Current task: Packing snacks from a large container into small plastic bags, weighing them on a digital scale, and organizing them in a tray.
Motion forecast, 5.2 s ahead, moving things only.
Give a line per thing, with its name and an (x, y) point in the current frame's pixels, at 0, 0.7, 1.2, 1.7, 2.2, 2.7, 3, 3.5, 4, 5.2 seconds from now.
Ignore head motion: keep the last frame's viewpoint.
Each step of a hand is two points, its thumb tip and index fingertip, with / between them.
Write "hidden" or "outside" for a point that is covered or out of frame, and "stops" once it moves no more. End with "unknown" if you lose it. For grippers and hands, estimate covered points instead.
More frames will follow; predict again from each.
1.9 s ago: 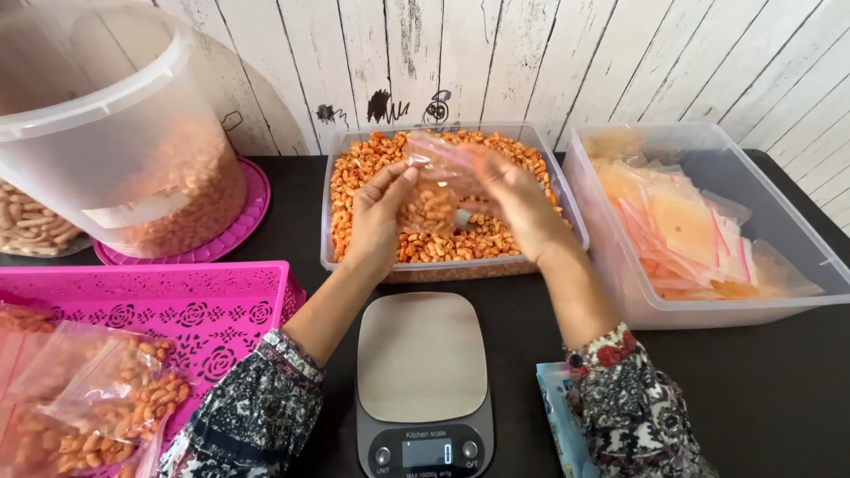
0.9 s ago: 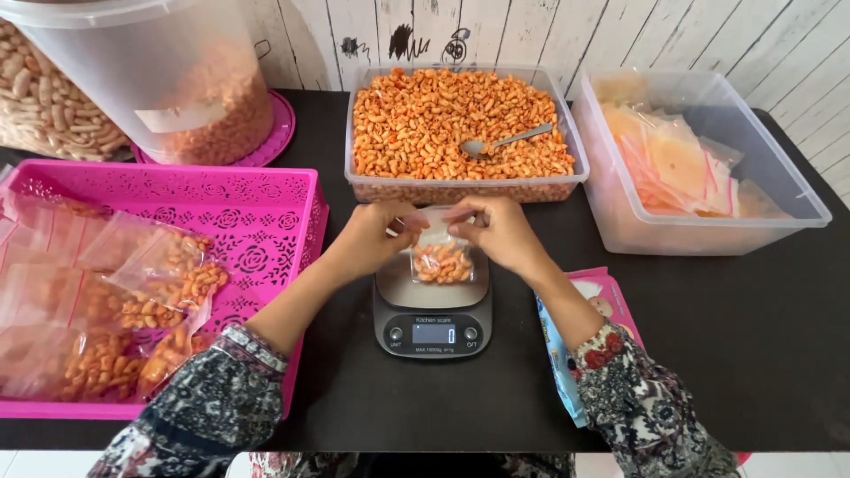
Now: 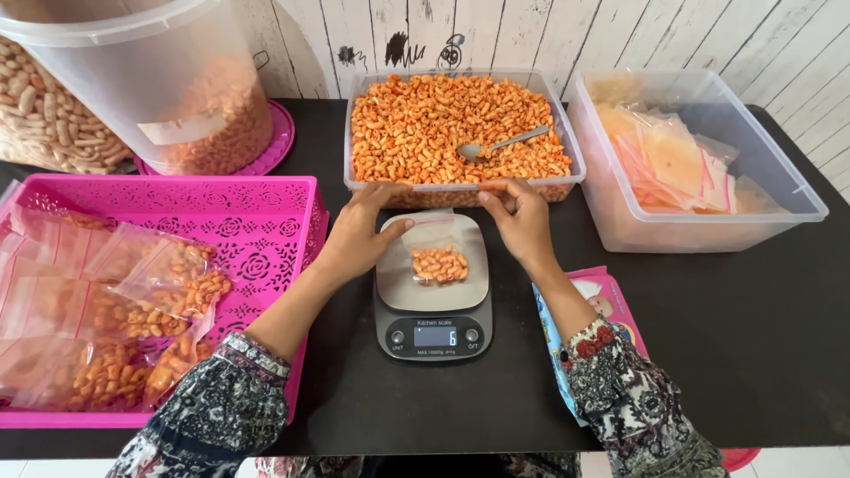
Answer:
small clear zip bag: (436, 251) (436, 251) (435, 251) (404, 216) (244, 264) (118, 335) stops
left hand: (412, 223)/(410, 189) (414, 229)/(416, 197) (412, 226)/(413, 187) (404, 201)/(411, 195) (198, 242)/(217, 228) (24, 376)/outside (50, 329)/outside (484, 215)/(494, 160) (654, 185)/(656, 161) (692, 166)/(663, 161)
right hand: (477, 196)/(479, 187) (464, 207)/(463, 200) (437, 219)/(437, 210) (407, 202)/(414, 185) (244, 211)/(250, 206) (68, 312)/(29, 272) (140, 320)/(105, 289) (528, 162)/(521, 140) (689, 182)/(692, 152) (746, 124)/(737, 125)

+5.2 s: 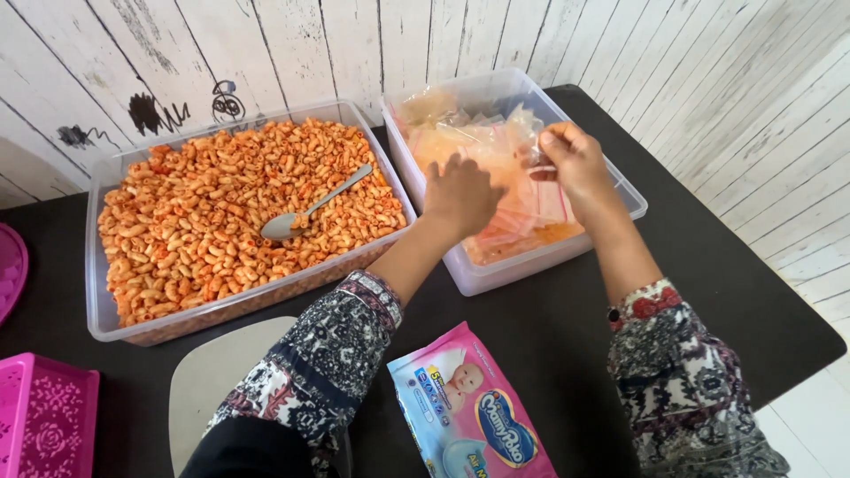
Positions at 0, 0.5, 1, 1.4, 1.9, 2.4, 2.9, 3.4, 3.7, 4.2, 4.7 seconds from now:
small clear zip bag: (523, 137) (497, 133) (435, 117) (399, 117) (240, 182) (166, 211) (151, 228) (133, 243) (155, 238) (137, 230) (148, 236)
small clear zip bag: hidden hidden (544, 140) (494, 186) hidden hidden hidden hidden hidden hidden hidden
left hand: (507, 191)/(483, 186) (502, 164)/(507, 163) (490, 143)/(492, 141) (381, 125)/(392, 138) (177, 185)/(188, 190) (131, 250)/(112, 219) (162, 252)/(162, 245) (149, 250)/(147, 243) (147, 249)/(154, 237) (134, 247)/(142, 229) (140, 266)/(136, 235)
right hand: (543, 135)/(537, 136) (504, 156)/(510, 132) (569, 131)/(561, 131) (529, 195)/(498, 183) (293, 192)/(295, 177) (197, 215)/(209, 213) (159, 272)/(160, 266) (169, 267)/(175, 279) (164, 272)/(175, 264) (154, 247)/(176, 269) (175, 234)/(177, 242)

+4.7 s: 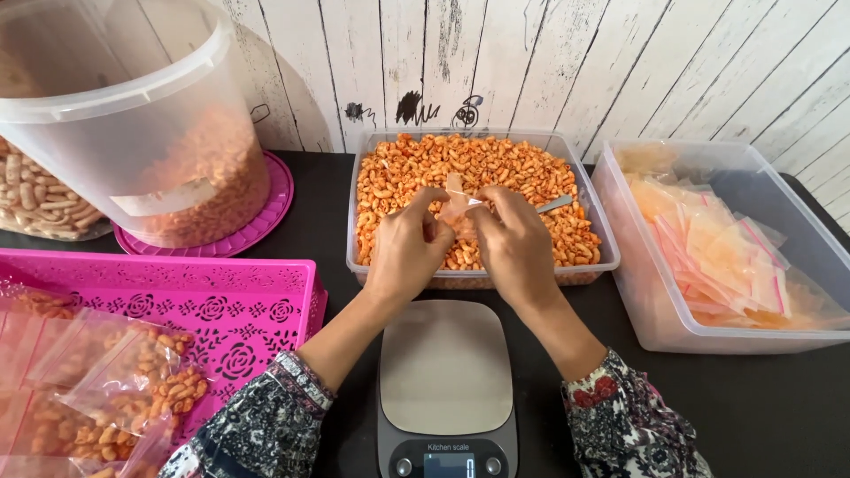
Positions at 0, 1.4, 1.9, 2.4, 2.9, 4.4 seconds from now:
small clear zip bag: (456, 206) (454, 234) (439, 218) (412, 208) (418, 213) (435, 223)
metal spoon: (542, 207) (542, 207) (542, 207) (518, 219) (531, 194) (482, 206)
left hand: (441, 227)/(447, 203) (465, 242)/(463, 215) (452, 221)/(451, 189) (423, 214)/(424, 180) (428, 217)/(423, 187) (453, 241)/(438, 201)
right hand: (476, 211)/(473, 218) (467, 236)/(458, 222) (491, 190)/(479, 181) (550, 205)/(537, 215) (551, 173)/(555, 161) (491, 193)/(483, 185)

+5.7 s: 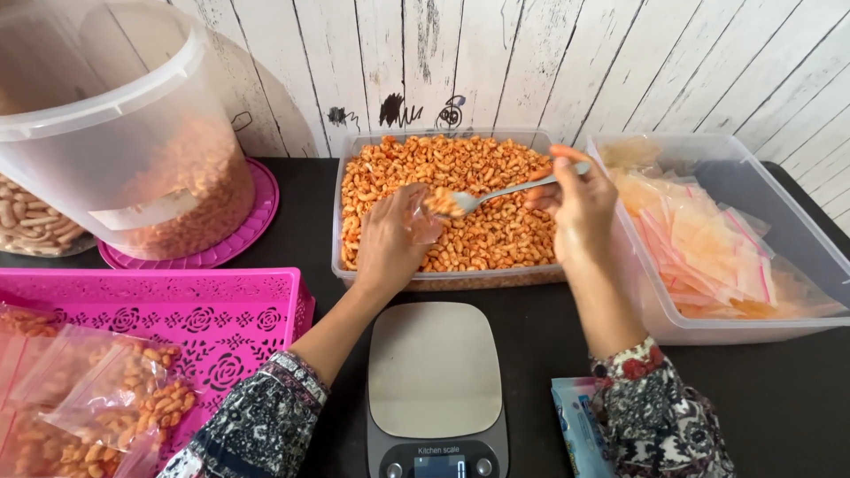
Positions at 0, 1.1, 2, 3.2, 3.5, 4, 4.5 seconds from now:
small clear zip bag: (424, 219) (387, 227) (428, 196) (444, 385) stops
metal spoon: (507, 190) (511, 213) stops
left hand: (434, 229)/(427, 188) (390, 186)/(381, 148) (434, 208)/(417, 194) (411, 344)/(423, 334) (415, 356)/(421, 319) (406, 339)/(406, 302) (403, 344)/(407, 311)
right hand: (564, 162)/(559, 151) (520, 186)/(558, 147) (454, 215)/(452, 190) (453, 353)/(448, 344) (464, 333)/(463, 309) (499, 301)/(496, 294) (487, 309)/(486, 298)

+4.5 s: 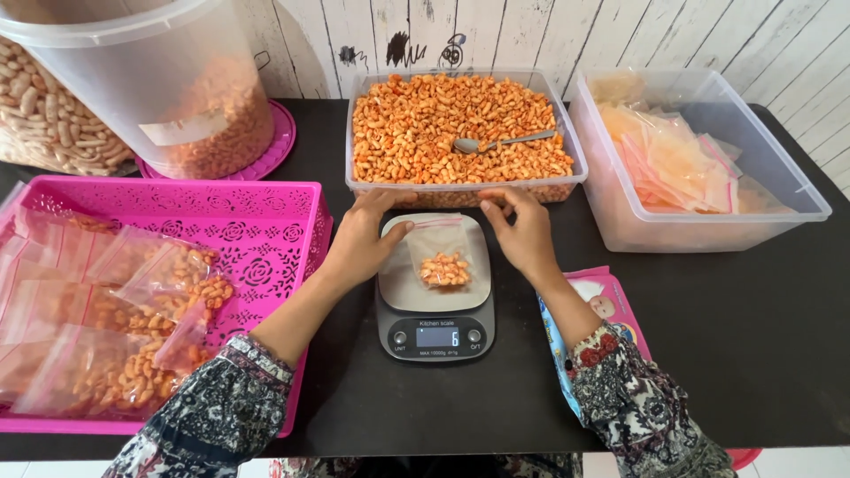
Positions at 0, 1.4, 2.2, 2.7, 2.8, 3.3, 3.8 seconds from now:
small clear zip bag: (441, 254) (408, 206) (136, 311) (169, 292) stops
left hand: (411, 224)/(414, 198) (387, 187)/(390, 179) (20, 331)/outside (42, 317)/(2, 269) (110, 278)/(78, 231) (525, 188)/(529, 142) (670, 190)/(676, 165)
right hand: (481, 203)/(481, 193) (386, 194)/(390, 173) (69, 296)/(15, 253) (125, 335)/(102, 327) (159, 292)/(149, 284) (607, 158)/(599, 144) (706, 178)/(700, 172)

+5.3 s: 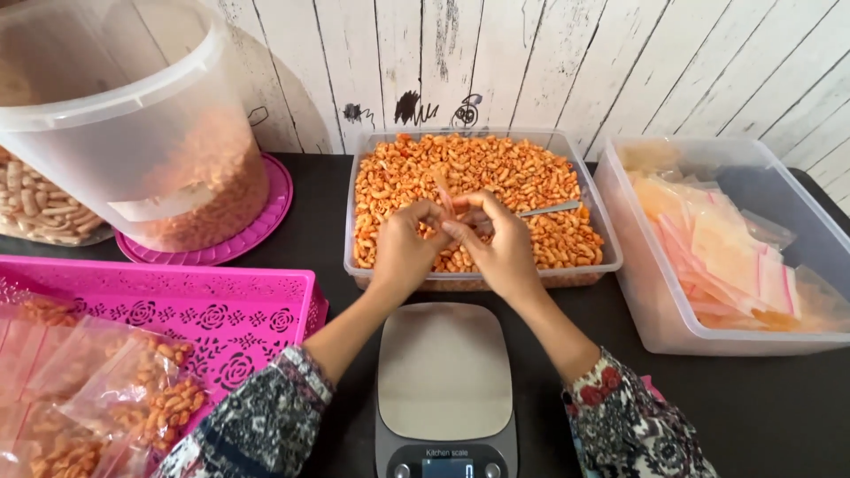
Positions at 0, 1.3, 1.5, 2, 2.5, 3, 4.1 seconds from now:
small clear zip bag: (445, 199) (464, 201) (448, 215) (455, 220) (459, 237) (457, 236) (418, 208)
metal spoon: (538, 211) (538, 211) (538, 211) (538, 211) (538, 211) (538, 211) (519, 211)
left hand: (457, 229)/(453, 227) (488, 257)/(453, 168) (479, 251)/(457, 175) (444, 233)/(448, 173) (509, 277)/(493, 182) (492, 277)/(480, 211) (426, 221)/(420, 197)
right hand: (443, 221)/(452, 203) (495, 208)/(485, 214) (483, 221)/(469, 232) (501, 221)/(479, 217) (489, 228)/(470, 226) (490, 222)/(460, 220) (553, 216)/(549, 216)

